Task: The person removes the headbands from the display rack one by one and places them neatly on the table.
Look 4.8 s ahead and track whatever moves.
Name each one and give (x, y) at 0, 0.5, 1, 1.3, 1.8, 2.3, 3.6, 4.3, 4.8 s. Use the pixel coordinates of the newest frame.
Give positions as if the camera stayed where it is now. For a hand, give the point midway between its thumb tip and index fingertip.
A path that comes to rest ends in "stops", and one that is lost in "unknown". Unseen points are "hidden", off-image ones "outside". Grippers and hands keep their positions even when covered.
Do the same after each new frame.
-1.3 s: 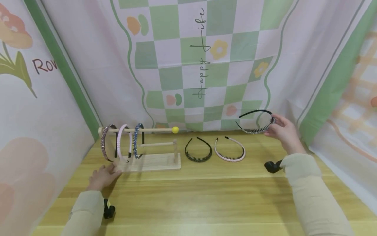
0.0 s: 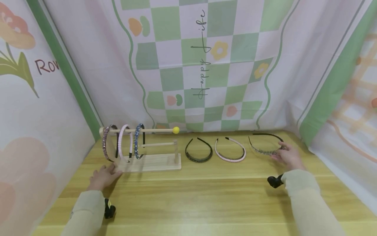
silver rhinestone headband: (266, 153) (264, 157) (264, 158) (263, 158) (264, 159) stops
right hand: (286, 147) (284, 152) (280, 157) (279, 159) (278, 152) (269, 133) (218, 96) (176, 104) (160, 113)

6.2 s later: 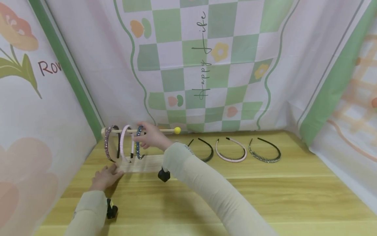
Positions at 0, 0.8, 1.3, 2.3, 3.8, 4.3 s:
blue rhinestone headband: (138, 138) (143, 134) (152, 129) (181, 123) (211, 145) (214, 162)
right hand: (142, 131) (148, 125) (158, 119) (187, 114) (216, 136) (219, 152)

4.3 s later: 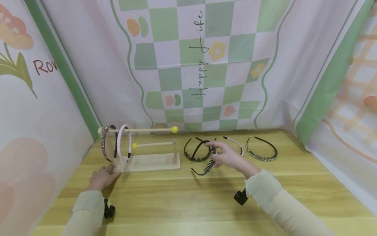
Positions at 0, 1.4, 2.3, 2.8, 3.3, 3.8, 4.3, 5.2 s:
blue rhinestone headband: (211, 161) (206, 198) stops
right hand: (216, 151) (226, 192) (219, 196) (217, 191) (213, 180) (201, 166) (181, 151) (146, 132)

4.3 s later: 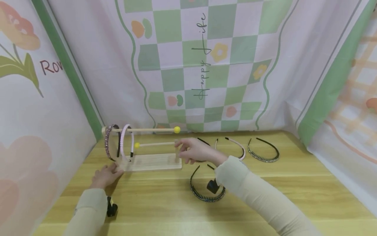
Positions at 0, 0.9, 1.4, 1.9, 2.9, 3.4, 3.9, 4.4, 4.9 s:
pink toothed headband: (123, 138) (123, 138) (123, 138) (123, 138) (124, 137) (129, 130) (135, 124) (147, 119) (160, 116)
right hand: (183, 151) (149, 132) (139, 128) (131, 130) (131, 131) (136, 123) (143, 116) (155, 112) (168, 109)

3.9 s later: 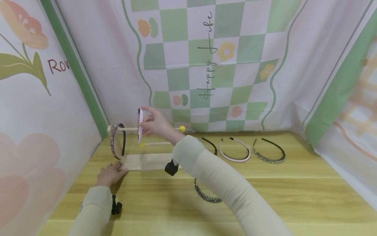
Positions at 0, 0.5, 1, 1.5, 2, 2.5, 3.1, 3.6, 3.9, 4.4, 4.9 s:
pink toothed headband: (141, 123) (152, 119) (165, 116) (177, 113) (189, 114) (207, 116) (223, 122) (234, 137) (242, 144) (252, 155) (265, 167)
right hand: (148, 115) (161, 111) (174, 108) (185, 105) (198, 105) (216, 107) (231, 114) (242, 128) (249, 136) (258, 150) (269, 161)

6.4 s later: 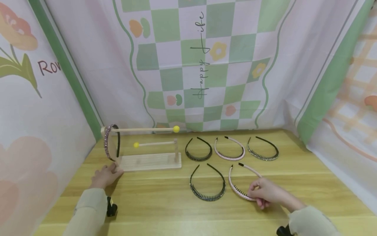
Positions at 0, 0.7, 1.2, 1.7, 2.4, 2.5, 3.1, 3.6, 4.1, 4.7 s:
right hand: (256, 196) (253, 195) (250, 180) (241, 153) (213, 124) (208, 121) (176, 113) (148, 114) (130, 120) (120, 129)

